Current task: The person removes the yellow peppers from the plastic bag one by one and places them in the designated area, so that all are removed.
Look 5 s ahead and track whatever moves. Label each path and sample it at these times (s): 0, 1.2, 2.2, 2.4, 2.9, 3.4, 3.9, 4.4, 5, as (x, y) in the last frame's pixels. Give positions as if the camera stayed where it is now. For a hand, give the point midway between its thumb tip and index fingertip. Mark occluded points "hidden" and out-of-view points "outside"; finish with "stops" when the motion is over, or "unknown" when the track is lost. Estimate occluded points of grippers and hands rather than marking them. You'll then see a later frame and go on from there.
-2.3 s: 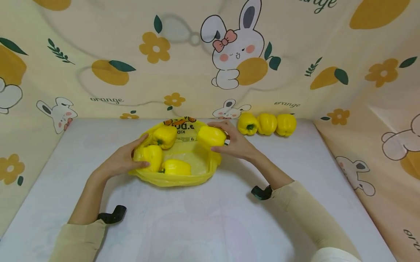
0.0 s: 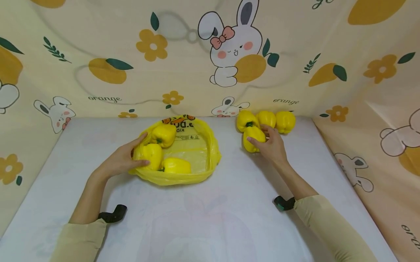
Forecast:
yellow bell pepper: (177, 167) (177, 167) (177, 167) (177, 167) (177, 167) (176, 168) (176, 168) (179, 161) (195, 146)
right hand: (258, 132) (230, 134) (191, 149) (185, 156) (180, 162) (179, 166) (176, 168) (180, 161) (195, 144)

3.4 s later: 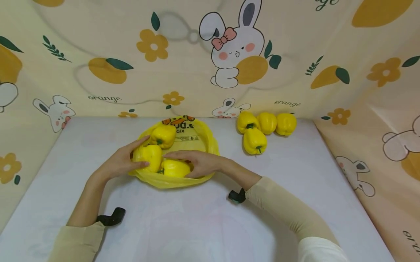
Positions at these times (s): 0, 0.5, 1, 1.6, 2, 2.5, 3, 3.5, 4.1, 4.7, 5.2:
yellow bell pepper: (176, 169) (175, 170) (179, 162) (195, 147) (213, 141) (236, 129) (252, 127) (272, 127) (281, 133) (279, 141) (277, 144)
right hand: (178, 167) (176, 170) (179, 162) (195, 145) (215, 137) (238, 126) (256, 125) (276, 121) (286, 126) (282, 134) (279, 137)

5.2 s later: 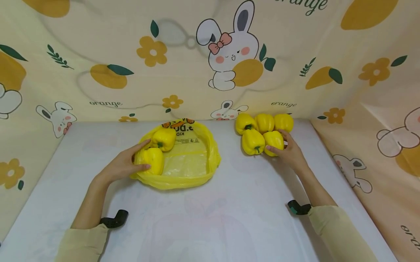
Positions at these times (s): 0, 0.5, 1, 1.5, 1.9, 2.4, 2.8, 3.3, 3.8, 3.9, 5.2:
right hand: (277, 137) (277, 137) (278, 131) (267, 125) (248, 124) (225, 122) (208, 124) (192, 128) (179, 132) (177, 132) (174, 134)

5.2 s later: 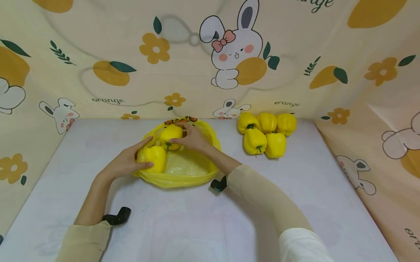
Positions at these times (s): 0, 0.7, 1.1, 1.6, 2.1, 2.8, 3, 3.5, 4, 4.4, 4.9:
yellow bell pepper: (171, 137) (185, 132) (198, 128) (218, 127) (240, 126) (269, 127) (276, 128) (291, 129) (299, 133) (298, 141) (296, 144)
right hand: (176, 132) (192, 128) (204, 124) (224, 122) (247, 121) (275, 122) (283, 121) (299, 123) (309, 129) (308, 135) (305, 140)

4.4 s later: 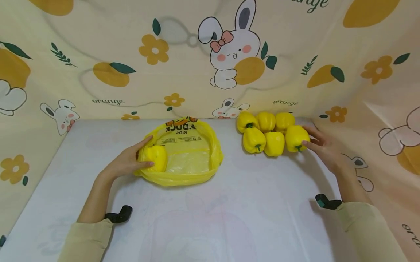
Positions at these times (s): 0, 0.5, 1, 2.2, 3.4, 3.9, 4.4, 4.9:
right hand: (306, 134) (303, 138) (303, 139) (301, 126) (240, 128) (211, 134) (195, 140) (177, 150)

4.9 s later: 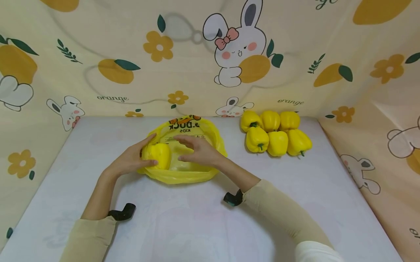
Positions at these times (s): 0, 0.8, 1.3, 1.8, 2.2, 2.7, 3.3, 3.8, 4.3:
yellow bell pepper: (157, 156) (156, 155) (156, 153) (164, 149) (171, 146) (187, 140) (209, 140) (220, 145) (234, 153)
right hand: (180, 148) (165, 154) (165, 153) (171, 149) (177, 145) (194, 139) (216, 139) (228, 143) (241, 151)

